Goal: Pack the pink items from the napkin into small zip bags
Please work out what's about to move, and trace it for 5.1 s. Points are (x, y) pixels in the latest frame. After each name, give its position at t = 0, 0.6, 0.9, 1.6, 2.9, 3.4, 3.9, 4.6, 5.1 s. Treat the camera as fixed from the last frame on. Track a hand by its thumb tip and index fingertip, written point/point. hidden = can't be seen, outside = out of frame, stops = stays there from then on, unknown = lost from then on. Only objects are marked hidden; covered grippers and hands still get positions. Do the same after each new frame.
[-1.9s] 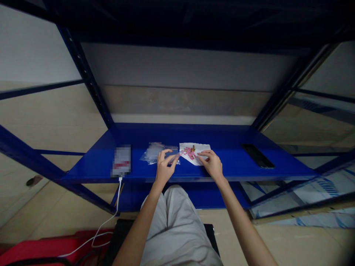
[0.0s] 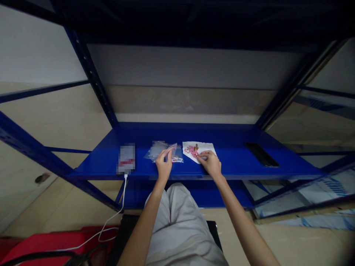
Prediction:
small clear zip bag: (171, 152) (171, 152) (177, 156) (182, 158) (185, 163) (185, 164) (183, 166) stops
left hand: (171, 152)/(174, 149) (172, 152)/(172, 150) (178, 156)/(178, 155) (181, 158)/(184, 154) (173, 155)/(177, 156) (179, 156)/(179, 158) (180, 156)/(181, 155) (181, 156)/(182, 156) (176, 154)/(178, 155)
right hand: (199, 157)/(198, 157) (201, 154)/(202, 154) (195, 153)/(194, 151) (188, 152)/(187, 145) (191, 151)/(189, 153) (187, 154)/(186, 154) (185, 156)/(184, 156) stops

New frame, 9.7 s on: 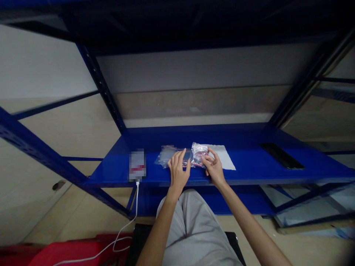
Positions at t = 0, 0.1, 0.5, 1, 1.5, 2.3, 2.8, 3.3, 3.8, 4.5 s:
small clear zip bag: (199, 154) (198, 156) (192, 159) (185, 155) stops
small clear zip bag: (166, 155) (166, 155) (166, 155) (166, 155) (168, 155) (195, 162) (194, 161) (194, 167) (195, 166) (197, 168)
left hand: (188, 160)/(185, 150) (179, 159)/(179, 151) (172, 158)/(164, 150) (169, 158)/(168, 154) (169, 161)/(173, 161) (189, 156)/(188, 154) (195, 163)/(193, 167) (197, 164)/(196, 168) (193, 162)/(195, 166) (195, 165)/(196, 167)
right hand: (202, 158)/(208, 148) (201, 158)/(209, 147) (199, 160)/(210, 147) (189, 156)/(190, 145) (198, 152)/(194, 149) (206, 160)/(201, 160) (202, 162)/(199, 163) (197, 169)/(197, 171) (197, 165)/(196, 166) (197, 167)/(196, 166)

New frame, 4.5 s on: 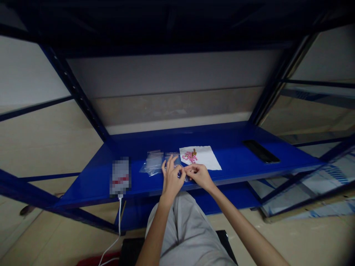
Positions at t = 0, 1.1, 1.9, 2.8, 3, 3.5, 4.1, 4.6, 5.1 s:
small clear zip bag: (184, 172) (182, 172) (183, 171) (181, 175) (180, 182) (187, 175) (188, 174) (181, 171) (182, 170)
left hand: (182, 169)/(183, 172) (178, 166)/(180, 163) (184, 177)/(182, 162) (186, 173)/(184, 171) (188, 178)/(185, 168) (187, 179)/(189, 166) (185, 171)/(190, 162) (185, 168)/(183, 161) (188, 169)/(184, 162)
right hand: (184, 171)/(183, 171) (190, 166)/(191, 164) (189, 170)/(184, 167) (186, 175)/(181, 174) (186, 174)/(180, 171) (186, 174)/(183, 170) (187, 174)/(184, 172) (201, 161)/(201, 160) (198, 159)/(199, 160)

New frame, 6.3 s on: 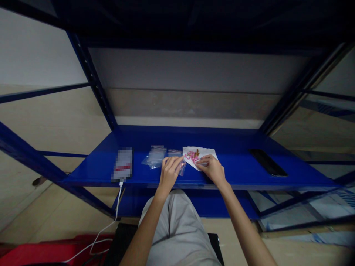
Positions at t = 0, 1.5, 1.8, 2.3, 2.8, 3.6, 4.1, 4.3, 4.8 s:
small clear zip bag: (180, 167) (172, 162) (159, 158) (166, 162) (165, 161) (177, 168) (164, 161) stops
left hand: (183, 164)/(185, 157) (177, 160)/(177, 156) (162, 155)/(164, 152) (173, 159)/(170, 158) (171, 158)/(169, 157) (179, 165)/(180, 161) (169, 158)/(173, 157) (161, 155)/(166, 154) (170, 158)/(169, 160)
right hand: (197, 164)/(198, 163) (197, 157)/(196, 157) (199, 159)/(198, 160) (200, 163)/(200, 162) (198, 164)/(198, 164) (183, 167)/(181, 165) (195, 158)/(193, 156) (202, 160)/(200, 158) (202, 162)/(200, 158)

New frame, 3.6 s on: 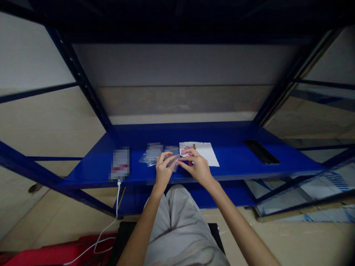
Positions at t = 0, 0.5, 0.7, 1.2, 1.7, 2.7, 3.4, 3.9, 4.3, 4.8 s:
small clear zip bag: (174, 163) (160, 158) (158, 157) (160, 158) (171, 160) (177, 165) (173, 161) (168, 158) stops
left hand: (176, 160)/(177, 157) (166, 154)/(169, 153) (157, 152)/(162, 151) (167, 154)/(166, 156) (177, 159)/(174, 161) (183, 165)/(180, 165) (175, 158)/(176, 155) (168, 154)/(170, 150) stops
right hand: (180, 162)/(178, 161) (192, 153)/(189, 151) (198, 154)/(197, 153) (198, 156)/(197, 152) (197, 154)/(197, 155) (182, 162)/(179, 159) (178, 155)/(178, 153) (187, 145)/(186, 144) (198, 153)/(197, 153) (199, 154)/(198, 155)

